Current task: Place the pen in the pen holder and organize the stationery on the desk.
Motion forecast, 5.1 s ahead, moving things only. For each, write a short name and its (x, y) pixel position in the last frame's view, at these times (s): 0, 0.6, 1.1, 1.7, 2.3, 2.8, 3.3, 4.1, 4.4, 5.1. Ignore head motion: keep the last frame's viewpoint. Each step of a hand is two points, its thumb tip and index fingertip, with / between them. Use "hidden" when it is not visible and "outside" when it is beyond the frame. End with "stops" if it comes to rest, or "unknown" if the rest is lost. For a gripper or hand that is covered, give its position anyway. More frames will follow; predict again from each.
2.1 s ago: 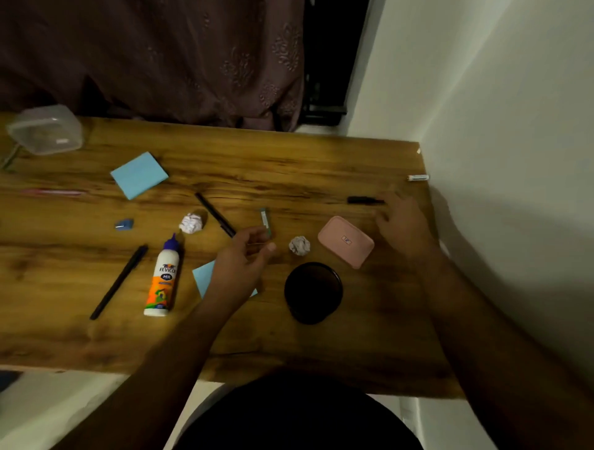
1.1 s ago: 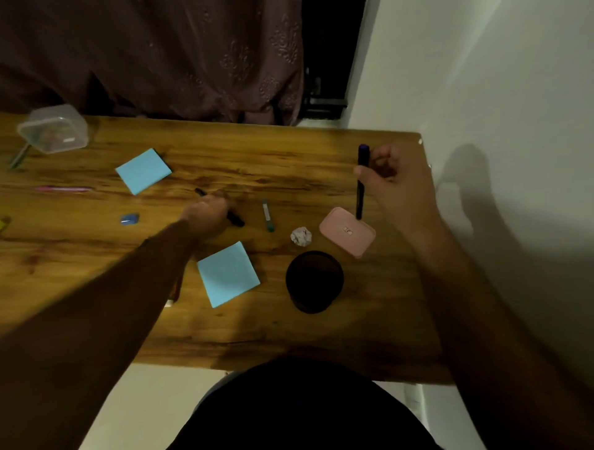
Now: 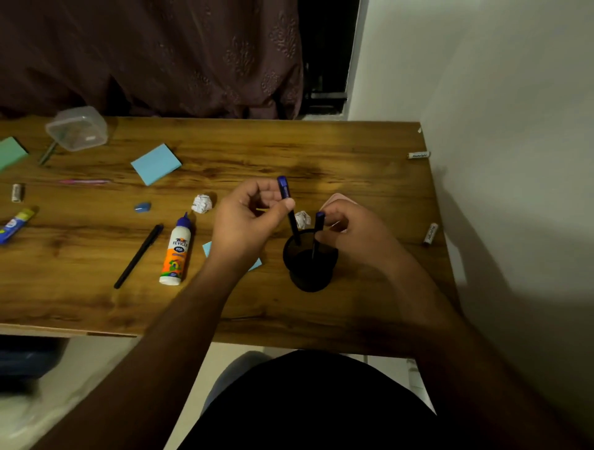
black mesh pen holder: (311, 263) (313, 261) (217, 235) (81, 258) (45, 249) stops
black pen with dark cap: (316, 237) (71, 226) (71, 226) (71, 226) (71, 226) (71, 226) (71, 226) (71, 226) (71, 226) hidden
black pen with blue cap: (290, 210) (309, 229) (62, 229) (62, 229) (62, 229) (62, 229) (62, 229) (62, 229) (62, 229) hidden
black capped pen: (138, 256) (138, 256) (138, 256) (133, 260) (127, 263) (98, 260) outside outside outside outside
pink pen: (86, 182) (86, 182) (86, 182) (86, 182) (86, 182) (86, 182) (86, 182) (83, 181) (91, 185) (17, 179)
left hand: (290, 201)/(283, 188) (291, 243)/(287, 226) (199, 258)/(188, 225) (76, 267)/(39, 254) (39, 257)/(9, 247) outside outside outside outside outside
right hand: (315, 234)/(317, 219) (303, 289)/(315, 238) (198, 264)/(211, 215) (100, 275)/(99, 230) (138, 242)/(125, 246) (108, 253)/(105, 254) outside (85, 190)/(88, 173) (97, 191)/(104, 186) outside

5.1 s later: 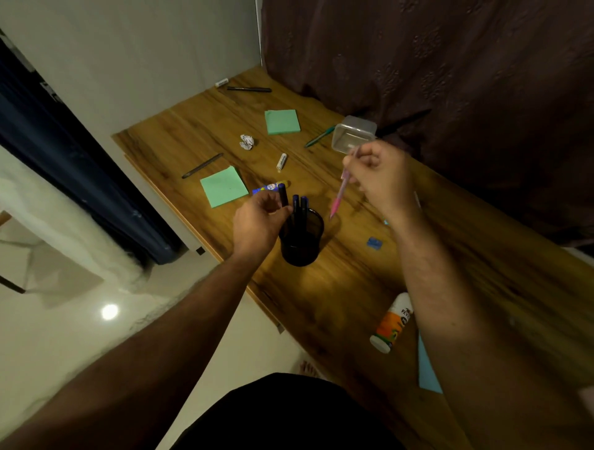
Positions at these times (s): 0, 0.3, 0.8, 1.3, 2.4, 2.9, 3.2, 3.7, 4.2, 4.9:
pink pen: (343, 186) (323, 207) (312, 220) stops
slim grey pen: (201, 166) (201, 166) (201, 166) (201, 166) (201, 164) (238, 137) (242, 145) (262, 145) (298, 205) hidden
green pen: (320, 136) (320, 136) (320, 136) (320, 136) (320, 136) (323, 129) (317, 128) (303, 124) (325, 183) (304, 226)
left hand: (289, 206)/(285, 203) (290, 215)/(286, 210) (296, 214)/(284, 201) (262, 192)/(259, 193) (194, 167)/(189, 168) (234, 153)/(232, 153) (242, 158)/(240, 152) (271, 165)/(263, 152) (298, 218)/(295, 215) (293, 227)/(293, 218)
right hand: (347, 158)/(347, 158) (314, 183)/(316, 180) (310, 203)/(313, 201) (319, 168)/(321, 169) (294, 146)/(300, 149) (307, 135)/(306, 127) unknown

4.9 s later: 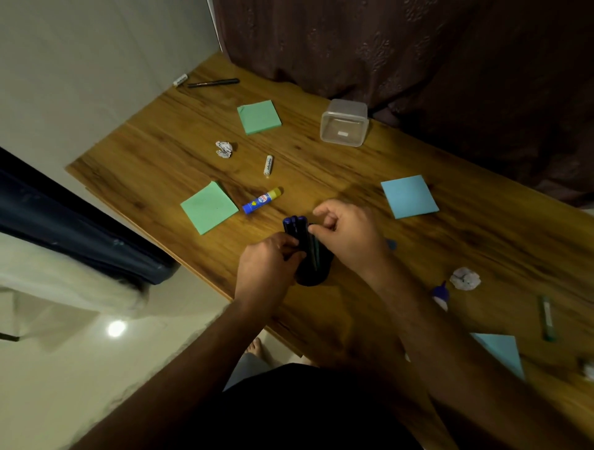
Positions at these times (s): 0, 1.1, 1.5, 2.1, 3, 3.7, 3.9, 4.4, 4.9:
black marker pen: (213, 83) (213, 83) (214, 82) (221, 82) (323, 221) hidden hidden hidden hidden
left hand: (300, 250)/(297, 239) (209, 103)/(209, 94) (200, 89)/(209, 74) (213, 87)/(210, 86) (284, 206)/(286, 203) (300, 227)/(299, 210) (356, 256)/(359, 241) (406, 259)/(399, 230) (405, 258)/(395, 242)
right hand: (310, 225)/(313, 210) (247, 122)/(256, 104) (222, 110)/(235, 92) (239, 113)/(253, 98) (318, 219)/(322, 219) (338, 253)/(346, 248) (363, 266)/(371, 263) (497, 296)/(496, 296) (583, 308)/(582, 292)

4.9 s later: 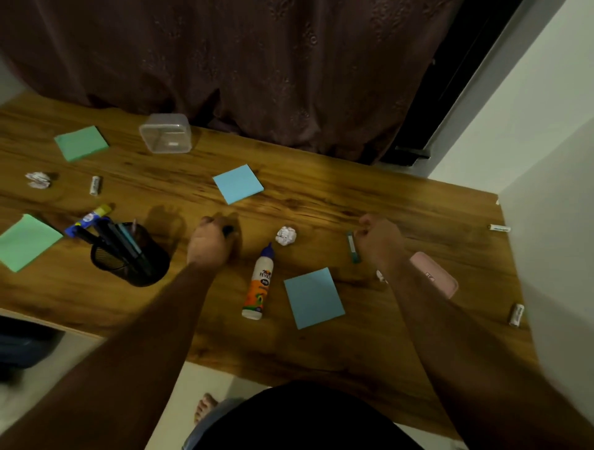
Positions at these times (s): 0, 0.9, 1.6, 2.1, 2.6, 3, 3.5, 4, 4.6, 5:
black mesh pen holder: (131, 255) (131, 255) (131, 255) (131, 255) (130, 257) (162, 240) (348, 248) (533, 379) (593, 441) (593, 443)
small blue sharpener: (227, 230) (95, 244) hidden hidden hidden hidden hidden hidden hidden hidden
green pencil lead case: (353, 246) (209, 207) (124, 238) hidden hidden hidden hidden hidden hidden hidden
left hand: (235, 233)/(227, 223) (104, 248)/(92, 232) (109, 259)/(100, 242) (93, 263)/(84, 248) (106, 262)/(99, 239) (147, 243)/(139, 214) (345, 255)/(337, 226) (519, 391)/(525, 347) (569, 435)/(580, 396) (550, 427)/(544, 377)
right hand: (360, 229)/(361, 219) (205, 204)/(202, 183) (120, 231)/(119, 214) (133, 237)/(130, 222) (128, 280)/(144, 238) (160, 260)/(178, 223) (341, 273)/(364, 239) (507, 396)/(547, 370) (548, 443)/(589, 446) outside

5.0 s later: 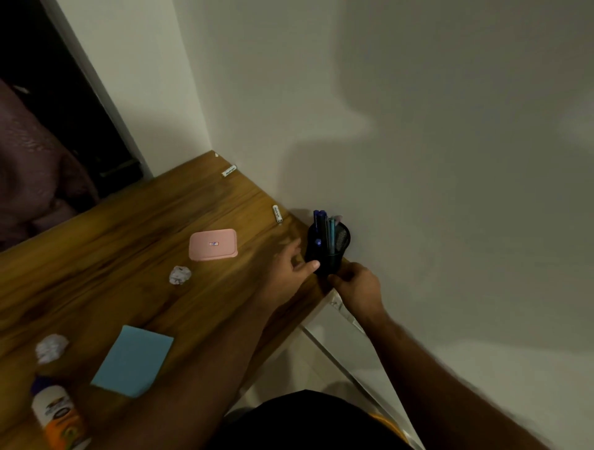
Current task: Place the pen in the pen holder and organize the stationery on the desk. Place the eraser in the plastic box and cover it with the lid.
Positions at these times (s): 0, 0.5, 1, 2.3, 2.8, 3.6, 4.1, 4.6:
left hand: (316, 260)/(300, 236) (225, 282)/(210, 267) (24, 411)/outside outside unknown
right hand: (332, 277)/(337, 273) (223, 300)/(229, 309) (58, 408)/(69, 409) outside outside outside outside outside

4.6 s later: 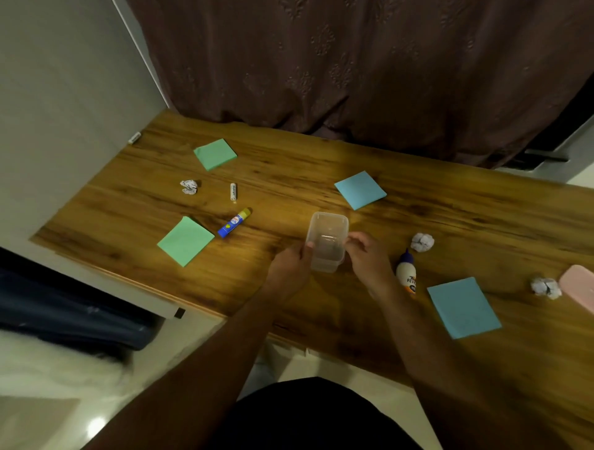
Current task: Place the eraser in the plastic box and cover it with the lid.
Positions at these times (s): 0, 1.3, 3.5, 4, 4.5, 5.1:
white eraser: (233, 191) (235, 189) (192, 167) (272, 178) (387, 248) (379, 236)
white eraser: (135, 138) (135, 138) (144, 124) (216, 163) (338, 230) hidden
left hand: (313, 239)/(312, 249) (164, 203)/(166, 206) (148, 130)/(155, 126) (231, 155)/(237, 150) (336, 230)/(355, 228) (329, 265)/(354, 256)
right hand: (347, 236)/(343, 232) (216, 185)/(223, 183) (157, 154)/(163, 147) (242, 177)/(247, 161) (363, 250)/(377, 237) (360, 239)/(372, 226)

